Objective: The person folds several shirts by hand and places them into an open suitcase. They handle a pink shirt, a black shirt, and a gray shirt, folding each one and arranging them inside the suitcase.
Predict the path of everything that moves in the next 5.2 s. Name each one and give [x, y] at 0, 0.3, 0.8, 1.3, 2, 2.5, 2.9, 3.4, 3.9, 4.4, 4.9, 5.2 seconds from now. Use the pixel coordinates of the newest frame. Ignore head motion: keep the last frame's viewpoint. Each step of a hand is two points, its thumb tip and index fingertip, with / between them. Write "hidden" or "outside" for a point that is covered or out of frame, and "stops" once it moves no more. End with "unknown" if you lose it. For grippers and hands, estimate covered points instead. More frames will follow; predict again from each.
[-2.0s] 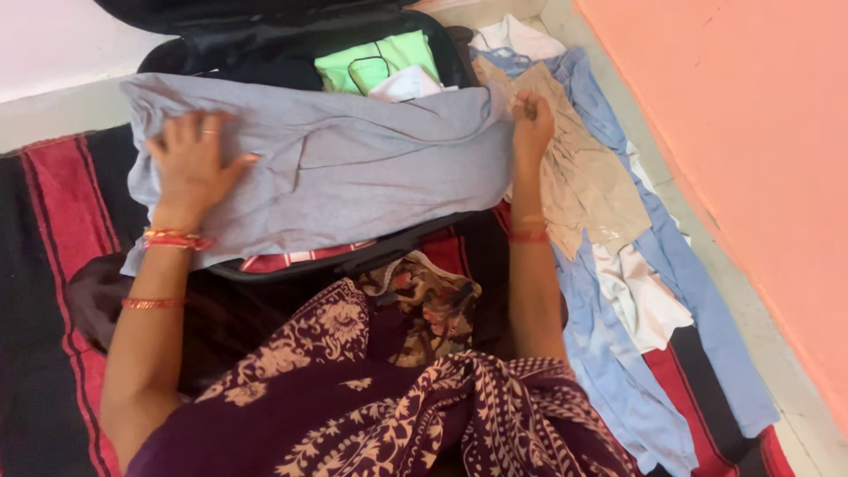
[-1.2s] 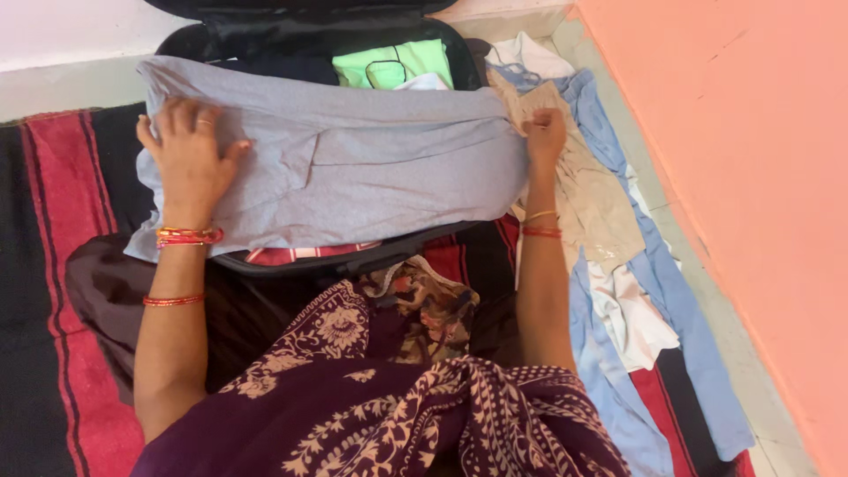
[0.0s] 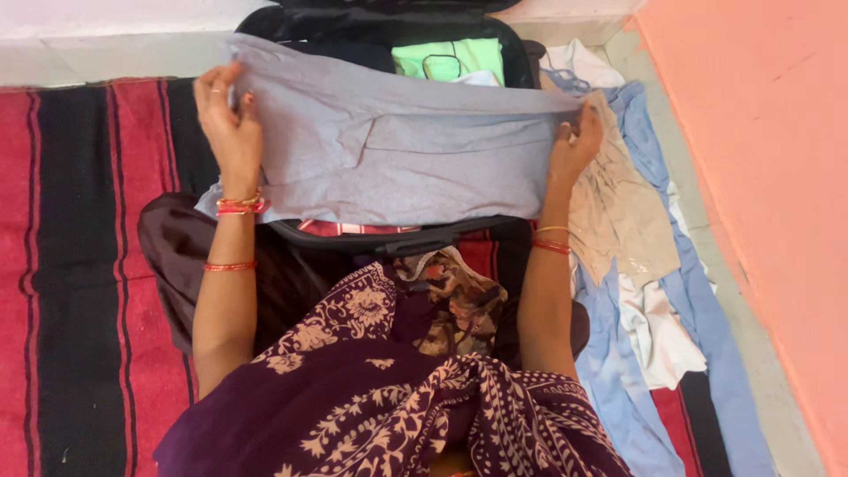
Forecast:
gray shirt: [391, 148] [390, 144] [383, 146] [372, 148] [377, 149] [382, 143] [379, 140] [381, 142] [391, 140] [386, 148] [388, 146] [381, 147]
left hand: [255, 102]/[241, 71] [288, 119]/[235, 51] [249, 139]/[233, 106] [259, 131]/[243, 101] [321, 85]/[318, 62] [334, 65]/[328, 60] [324, 68]/[318, 52] [391, 136]/[393, 109] [398, 118]/[399, 110] [397, 143]/[392, 135] [395, 138]/[396, 130] [398, 99]/[407, 89]
right hand: [566, 126]/[587, 100] [562, 121]/[584, 94] [585, 140]/[585, 131] [560, 125]/[567, 117] [566, 115]/[568, 98] [574, 98]/[582, 97] [570, 94]/[572, 84] [566, 128]/[566, 131] [600, 117]/[602, 104] [596, 152]/[589, 157] [577, 138]/[593, 153] [524, 98]/[538, 84]

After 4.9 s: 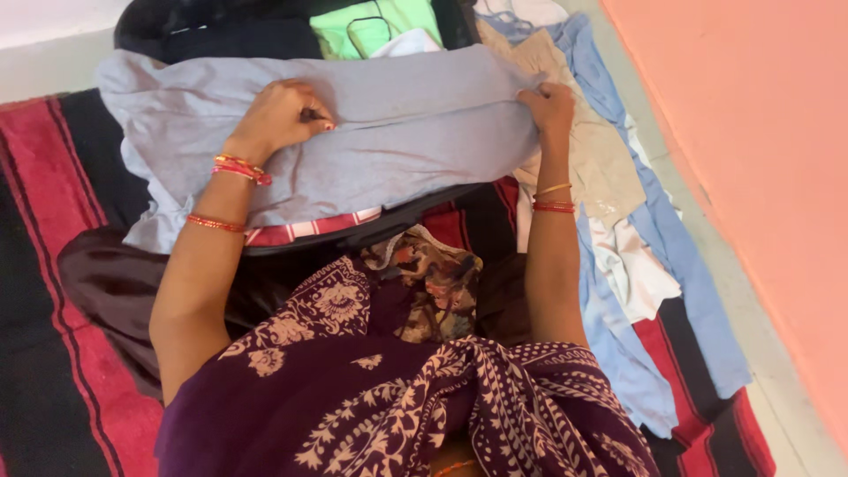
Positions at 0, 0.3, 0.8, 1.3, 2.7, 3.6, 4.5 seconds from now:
gray shirt: [325, 135] [314, 139] [285, 138] [291, 138] [296, 129] [334, 125] [274, 122]
left hand: [326, 127]/[326, 118] [319, 84]/[329, 70] [327, 96]/[320, 76] [308, 77]/[278, 34] [337, 114]/[337, 73] [411, 115]/[404, 74] [227, 107]/[202, 40]
right hand: [519, 93]/[538, 105] [452, 60]/[463, 43] [310, 251]/[293, 230] [361, 209]/[351, 184] [411, 158]/[413, 114] [485, 134]/[483, 89] [404, 149]/[387, 134]

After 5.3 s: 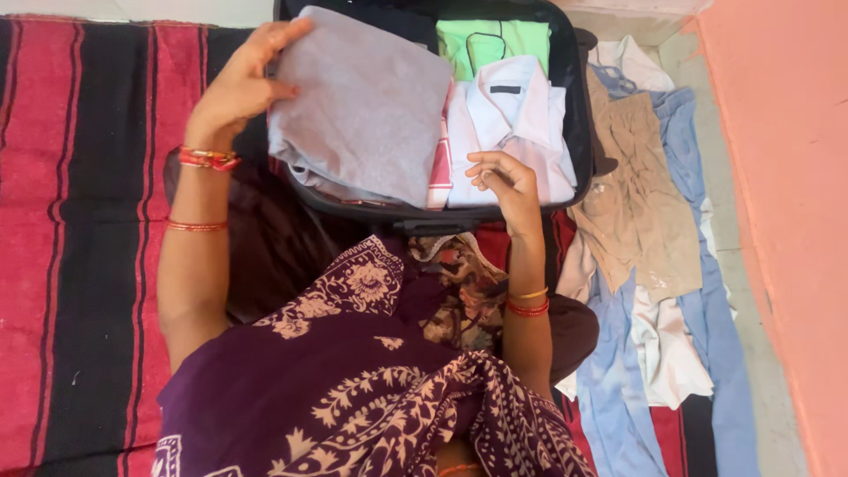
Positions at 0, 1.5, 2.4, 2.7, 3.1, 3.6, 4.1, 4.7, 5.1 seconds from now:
gray shirt: [360, 109] [361, 116] [380, 101] [462, 107] [504, 138] [500, 140] [499, 141] [493, 126] [494, 138]
left hand: [298, 96]/[311, 34] [373, 142]/[358, 84] [433, 158]/[440, 133] [443, 157]/[447, 137] [439, 177]/[442, 155] [441, 160]/[441, 129] [506, 166]/[517, 107] [494, 157]/[503, 106] [496, 158]/[503, 110]
right hand: [481, 174]/[471, 158] [391, 110]/[397, 83] [492, 183]/[453, 173] [546, 140]/[560, 103] [550, 151]/[565, 116] [577, 163]/[591, 132] [508, 167]/[542, 121] [520, 175]/[543, 157] [528, 176]/[546, 165]

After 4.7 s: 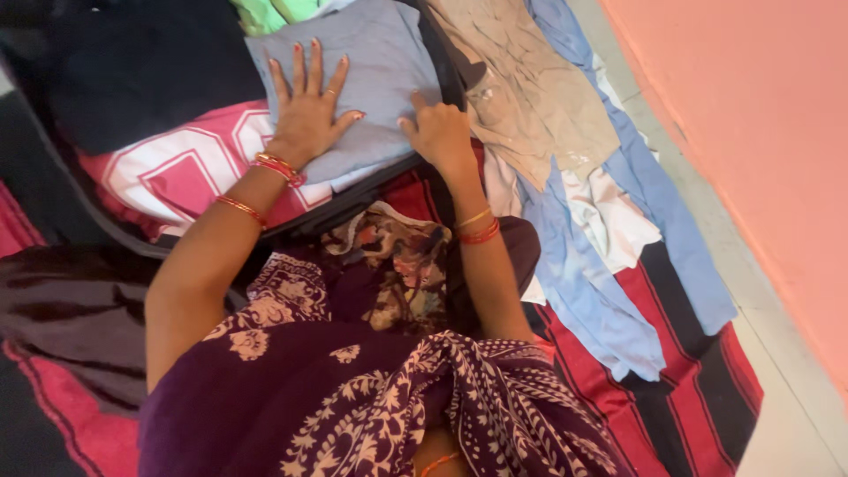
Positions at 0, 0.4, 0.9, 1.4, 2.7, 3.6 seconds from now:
gray shirt: [350, 82] [357, 95] [370, 120] [371, 118] [373, 95] [373, 95]
beige garment: [533, 80] [533, 80] [533, 80] [533, 80] [554, 99] [546, 79]
left hand: [363, 117]/[344, 58] [366, 117]/[348, 62] [366, 113]/[350, 79] unknown
right hand: [401, 122]/[415, 92] [408, 120]/[420, 100] [419, 105]/[421, 98] [422, 103]/[421, 100] [478, 114]/[485, 118] [623, 126]/[613, 102]

